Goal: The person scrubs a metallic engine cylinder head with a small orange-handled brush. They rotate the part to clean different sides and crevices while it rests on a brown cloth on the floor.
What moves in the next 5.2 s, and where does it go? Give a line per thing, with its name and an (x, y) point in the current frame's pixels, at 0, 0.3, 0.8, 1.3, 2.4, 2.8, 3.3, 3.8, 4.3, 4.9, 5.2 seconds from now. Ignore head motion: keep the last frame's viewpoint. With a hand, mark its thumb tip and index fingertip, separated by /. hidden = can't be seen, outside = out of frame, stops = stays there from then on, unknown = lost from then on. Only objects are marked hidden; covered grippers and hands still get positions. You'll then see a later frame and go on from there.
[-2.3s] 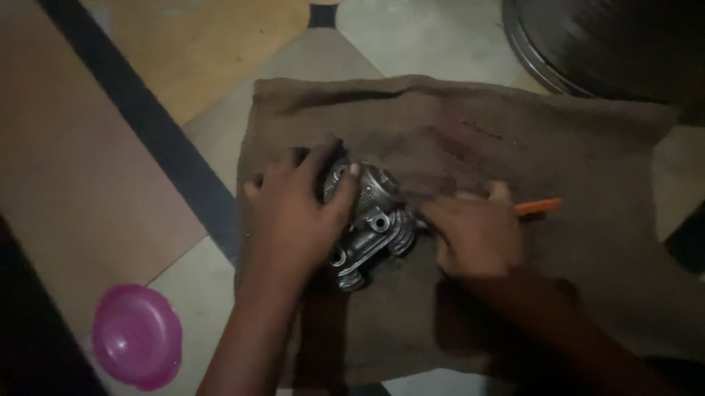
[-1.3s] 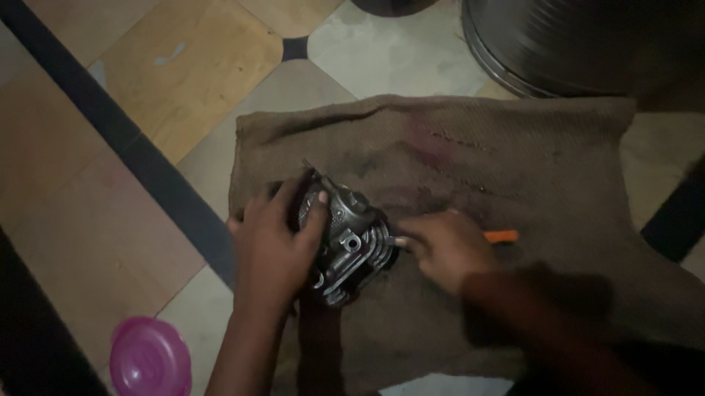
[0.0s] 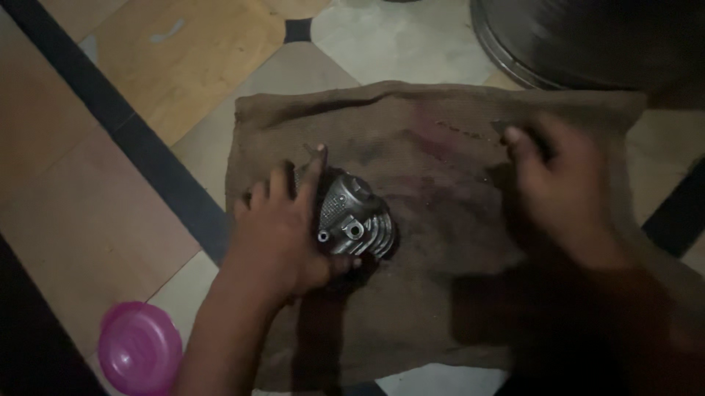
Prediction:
metal engine cylinder head: (344, 220) (342, 224) (354, 222) (337, 186) (319, 178) (338, 181) (359, 200) (375, 233) (378, 232) (375, 229) (373, 228)
small orange-handled brush: (502, 129) (497, 130) (492, 134) (504, 134) (492, 142) (580, 213) (565, 227) (569, 220) (560, 177) (553, 208) (550, 208)
left hand: (353, 268)/(322, 148) (353, 254)/(318, 163) (370, 253)/(340, 145) (369, 251)/(375, 195) (369, 220)/(265, 146) (352, 196)/(267, 136) (373, 214)/(283, 139) (377, 252)/(342, 165) (378, 249)/(344, 164) (377, 247)/(346, 168) (377, 247)/(336, 166)
right hand: (511, 135)/(518, 140) (506, 135)/(513, 143) (502, 141)/(509, 143) (511, 143)/(518, 136) (494, 155)/(497, 149) (473, 165)/(474, 158) (460, 178)/(466, 160) (457, 183)/(462, 167) (452, 224)/(445, 220) (444, 225)/(445, 220) (445, 227)/(438, 219)

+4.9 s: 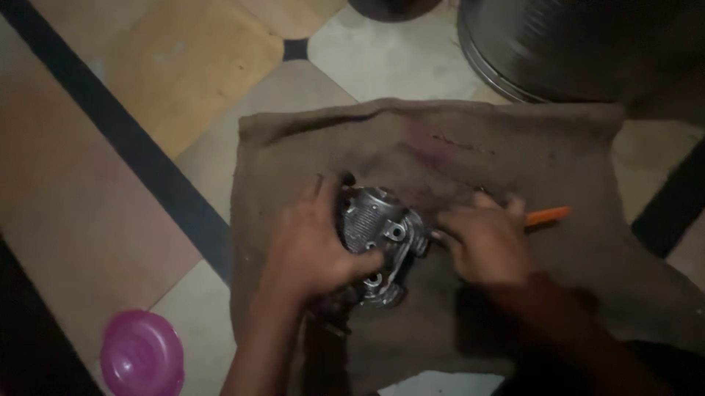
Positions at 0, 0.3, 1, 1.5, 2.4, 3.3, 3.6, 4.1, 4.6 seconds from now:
small orange-handled brush: (542, 217) (540, 217) (534, 188) (532, 192) (543, 201) (553, 229) (556, 228) (553, 229) (551, 225)
right hand: (440, 235)/(440, 229) (441, 237)/(433, 228) (450, 227)/(425, 218) (446, 223)/(430, 218) (468, 247)/(464, 247) (449, 244)/(436, 231) (449, 247)/(435, 230) (443, 236)/(437, 228) (444, 237)/(433, 228)

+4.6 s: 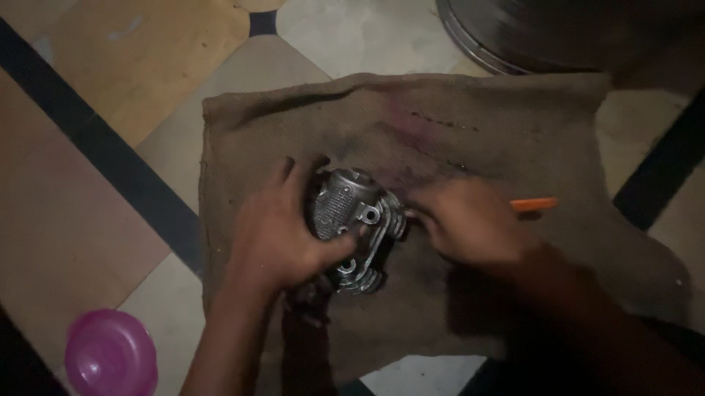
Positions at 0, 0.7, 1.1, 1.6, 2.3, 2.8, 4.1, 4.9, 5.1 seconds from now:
metal engine cylinder head: (349, 225) (348, 230) (333, 193) (334, 183) (326, 206) stops
small orange-handled brush: (529, 205) (381, 189) (391, 173) (406, 158) (494, 188) (505, 175) (502, 263) (497, 259) (493, 269)
left hand: (354, 238)/(312, 155) (349, 246)/(311, 155) (337, 210)/(286, 141) (363, 222)/(286, 137) (331, 261)/(307, 149) (338, 263)/(309, 150) (333, 253)/(307, 146) stops
right hand: (421, 220)/(410, 212) (390, 194)/(395, 176) (394, 178)/(399, 162) (418, 172)/(416, 154) (404, 200)/(409, 186) (410, 212)/(407, 199) (397, 229)/(400, 215) (397, 229)/(404, 214) (392, 234)/(400, 223)

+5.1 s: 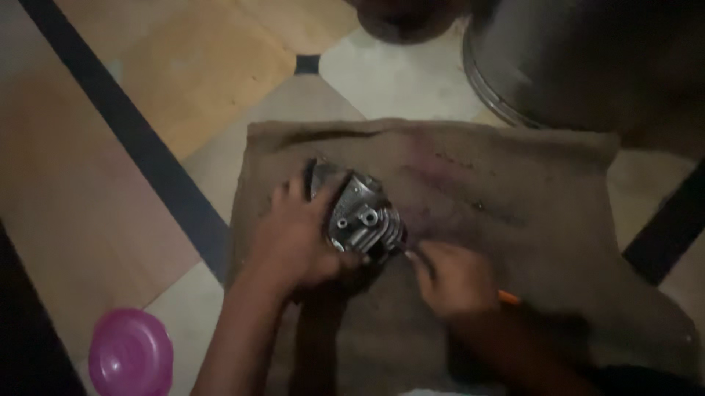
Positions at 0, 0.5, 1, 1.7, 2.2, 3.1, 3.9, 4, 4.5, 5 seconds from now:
small orange-handled brush: (507, 297) (500, 297) (507, 295) (510, 292) (523, 260) (515, 264) (520, 260) (514, 274) (524, 258) (524, 256)
right hand: (411, 254)/(419, 245) (409, 253)/(416, 243) (414, 250)/(425, 240) (416, 254)/(426, 241) (417, 241)/(426, 226) (407, 241)/(420, 240) (406, 239)/(421, 240) (407, 253)/(413, 236) (414, 244)/(425, 238) (412, 242)/(424, 242)

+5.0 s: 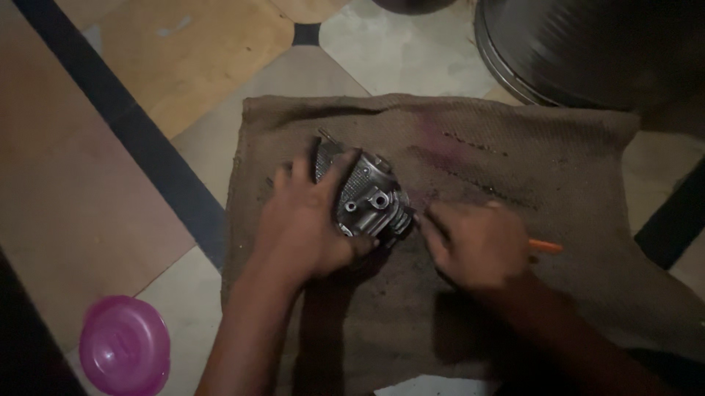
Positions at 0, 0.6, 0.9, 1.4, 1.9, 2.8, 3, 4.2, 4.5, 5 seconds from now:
small orange-handled brush: (541, 245) (532, 256) (532, 257) (531, 258) (534, 254) (537, 252) (530, 263) (543, 214) (539, 216) (534, 230)
left hand: (368, 252)/(355, 147) (367, 249)/(353, 144) (367, 249)/(353, 145) (367, 247)/(353, 145) (368, 250)/(355, 145) (368, 251)/(355, 146) (369, 246)/(353, 144) (348, 232)/(371, 154) (357, 230)/(344, 133) (357, 226)/(345, 136)
right hand: (420, 230)/(433, 230) (422, 237)/(431, 228) (416, 228)/(431, 227) (418, 234)/(429, 228) (418, 231)/(429, 225) (416, 227)/(429, 218) (410, 230)/(423, 223) (437, 224)/(440, 203) (436, 222)/(434, 214) (426, 230)/(427, 222)

